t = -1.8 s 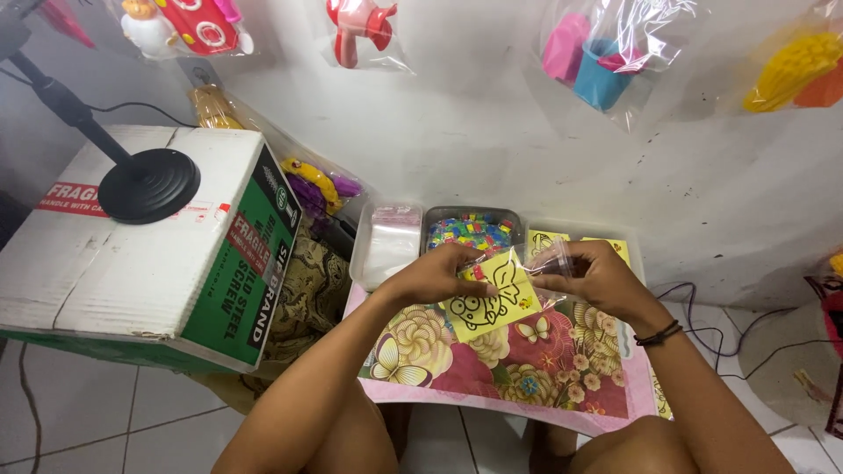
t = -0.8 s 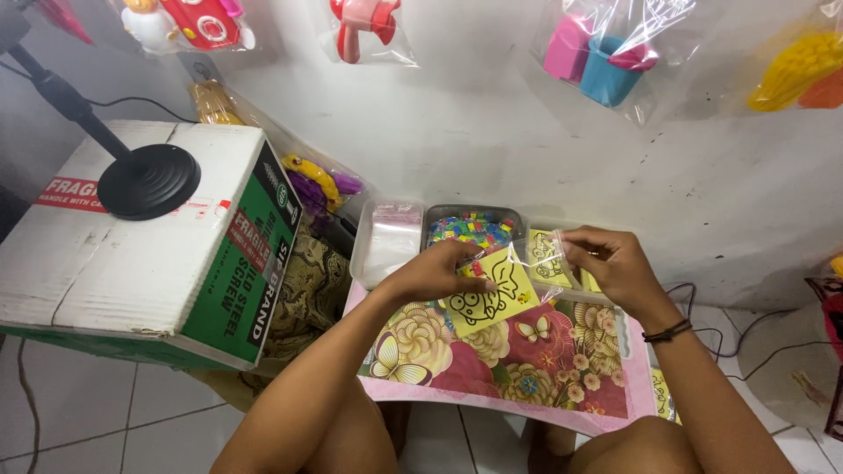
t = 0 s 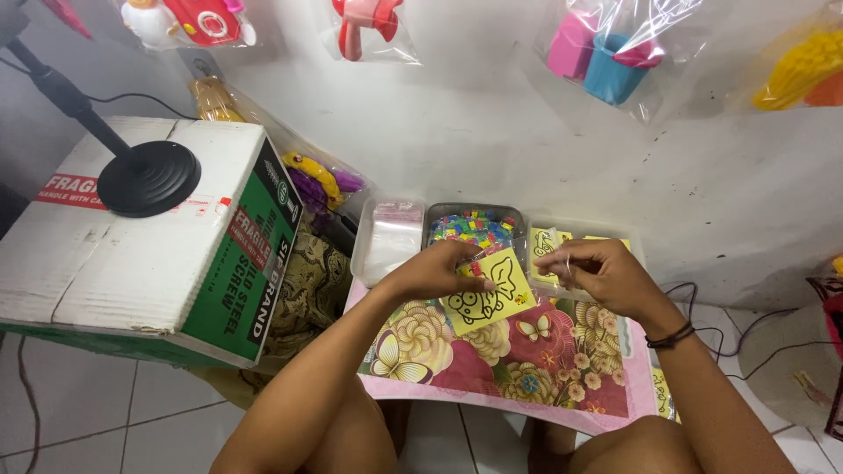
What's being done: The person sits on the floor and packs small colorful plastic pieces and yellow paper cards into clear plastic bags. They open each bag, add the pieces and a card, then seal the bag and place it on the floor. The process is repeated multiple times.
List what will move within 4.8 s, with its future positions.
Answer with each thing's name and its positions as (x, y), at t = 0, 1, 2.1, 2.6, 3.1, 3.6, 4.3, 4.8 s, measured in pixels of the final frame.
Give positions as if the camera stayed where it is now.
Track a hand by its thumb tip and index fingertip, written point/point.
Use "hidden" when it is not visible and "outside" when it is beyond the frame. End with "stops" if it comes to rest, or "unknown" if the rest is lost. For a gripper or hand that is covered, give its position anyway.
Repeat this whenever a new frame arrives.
clear bag with yellow fish card and colorful pieces: (490, 290) (499, 292) (497, 289) (509, 255) (511, 269) stops
left hand: (486, 290)/(487, 279) (493, 302)/(502, 278) (488, 299)/(494, 275) (492, 266)/(497, 238) (485, 249)/(494, 226) (477, 236)/(478, 205) (476, 228)/(471, 196) (482, 236)/(481, 217)
right hand: (555, 266)/(542, 261) (525, 290)/(522, 281) (532, 277)/(522, 282) (543, 258)/(565, 189) (537, 268)/(557, 192) (540, 266)/(556, 196) (544, 261)/(543, 208) (545, 259)/(542, 213)

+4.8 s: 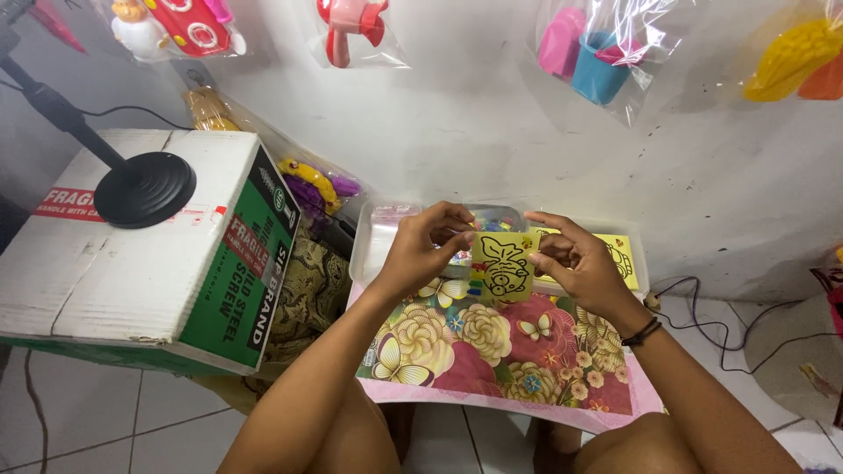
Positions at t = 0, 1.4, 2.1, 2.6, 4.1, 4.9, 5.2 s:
clear bag with yellow fish card and colorful pieces: (502, 266) (498, 270) (499, 276) (564, 254) outside outside outside
left hand: (474, 237)/(472, 218) (463, 242)/(466, 234) (469, 253)/(463, 250) (466, 256)/(472, 247) (416, 290)/(422, 283) (404, 285)/(400, 277) (414, 282)/(406, 279)
right hand: (538, 258)/(533, 213) (538, 259)/(531, 252) (527, 273)/(528, 211) (588, 243)/(589, 234) outside outside outside

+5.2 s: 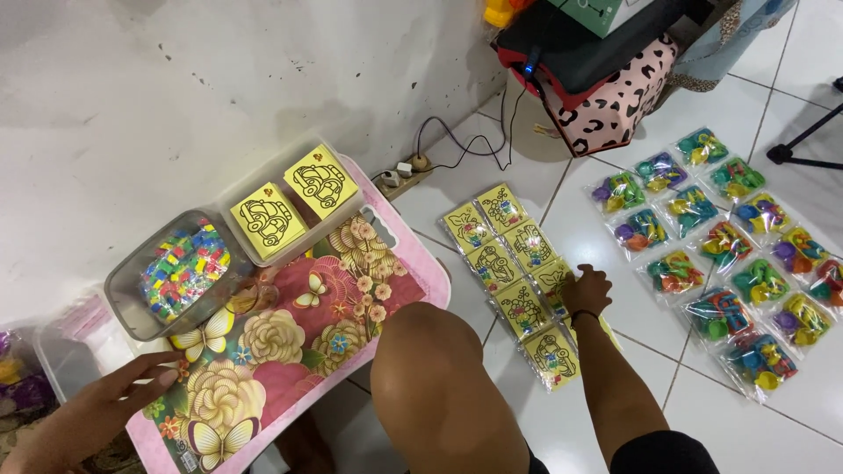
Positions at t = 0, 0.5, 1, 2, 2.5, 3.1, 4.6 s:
left hand: (168, 373)/(176, 366) (173, 372)/(179, 368) (175, 375)/(180, 369) (185, 365)/(194, 353) (157, 335)/(175, 316) (163, 346)/(156, 343) (180, 352)/(180, 342)
right hand: (569, 276)/(579, 268) (532, 288)/(533, 270) (532, 286)/(529, 276) (554, 294)/(559, 275) (498, 197)/(497, 193) (238, 392)/(224, 367) (314, 363)/(317, 339)

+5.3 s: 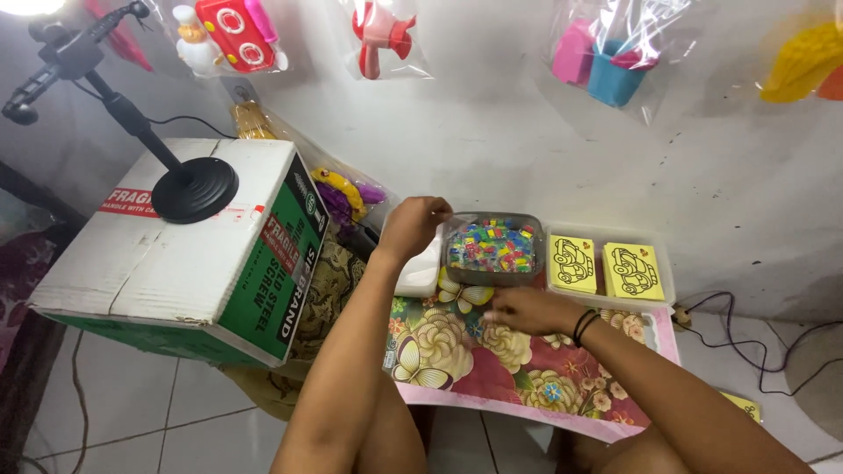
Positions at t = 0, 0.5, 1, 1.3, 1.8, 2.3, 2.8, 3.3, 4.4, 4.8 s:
empty clear plastic bag: (424, 245) (529, 267) (515, 254) (514, 251) (530, 248) (528, 240) (524, 242) (522, 261) (522, 272) (525, 273)
left hand: (443, 215)/(449, 215) (513, 274)/(525, 285) (518, 245)/(504, 217) (531, 257)/(512, 235) (530, 252)/(525, 254) (517, 244)/(504, 256) (515, 249)/(498, 257) (515, 267)/(505, 270) stops
right hand: (491, 317)/(504, 323) (534, 249)/(525, 256) (533, 238)/(532, 235) (536, 236)/(535, 229) (564, 223)/(568, 221) (575, 220)/(567, 232) (568, 224)/(554, 241) (558, 236)/(533, 252) (562, 242)/(526, 264) (564, 240)/(524, 263)

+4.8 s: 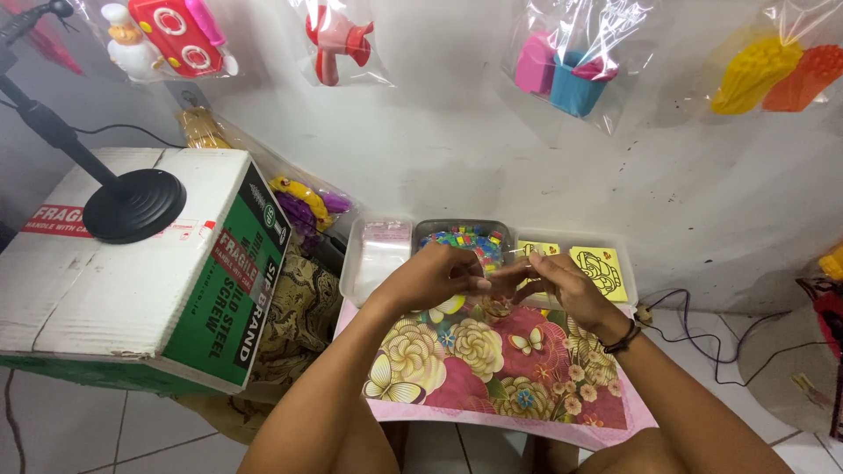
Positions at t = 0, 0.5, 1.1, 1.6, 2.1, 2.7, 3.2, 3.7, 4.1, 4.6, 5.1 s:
empty clear plastic bag: (498, 287) (500, 292) (504, 292) (505, 294) (498, 285) (491, 278) (490, 278) (497, 292) (498, 293) (479, 281) (479, 280)
left hand: (484, 286)/(480, 284) (485, 283)/(471, 290) (486, 279)/(473, 293) (482, 277)/(472, 285) (481, 266)/(463, 281) (479, 260)/(457, 276) (474, 254)/(460, 271) (483, 271)/(468, 288) (482, 273)/(466, 295) (459, 265)/(439, 282) (457, 268)/(442, 284)
right hand: (536, 252)/(497, 276) (531, 261)/(489, 265) (525, 266)/(489, 271) (520, 269)/(487, 277) (520, 271)/(490, 297) (516, 275)/(481, 301) (519, 281)/(480, 306) (535, 273)/(481, 298) (557, 261)/(490, 268) (551, 237)/(522, 244) (545, 290)/(554, 280)

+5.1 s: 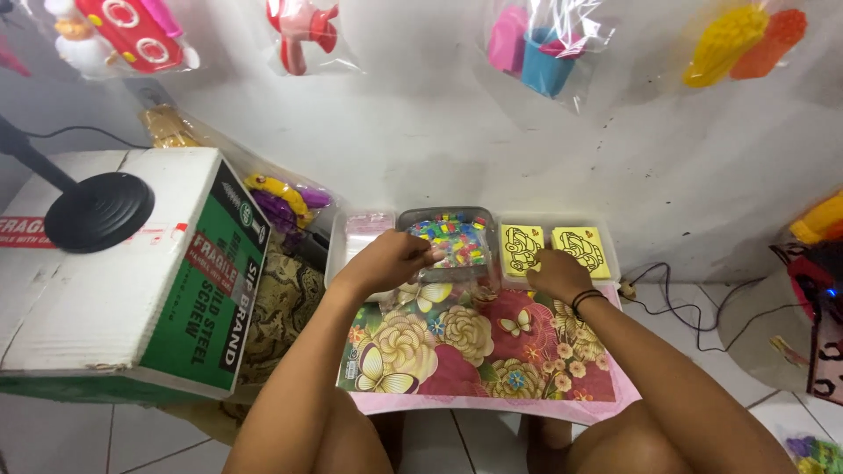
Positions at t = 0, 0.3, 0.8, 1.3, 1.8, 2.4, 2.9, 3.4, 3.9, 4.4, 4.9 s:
yellow card with car drawing: (523, 249) (527, 248) (527, 242) (526, 240) (524, 221) (517, 240) (511, 251) (507, 254) (503, 258) (497, 262) (494, 262)
right hand: (527, 274)/(536, 264) (524, 277)/(532, 278) (536, 265)/(541, 237) (534, 256)/(545, 230) (561, 219)/(549, 202) (556, 219)/(538, 206) (549, 222)/(531, 215) (545, 223)/(528, 216) (538, 226)/(521, 220) (533, 228)/(516, 221) (531, 228)/(513, 222)

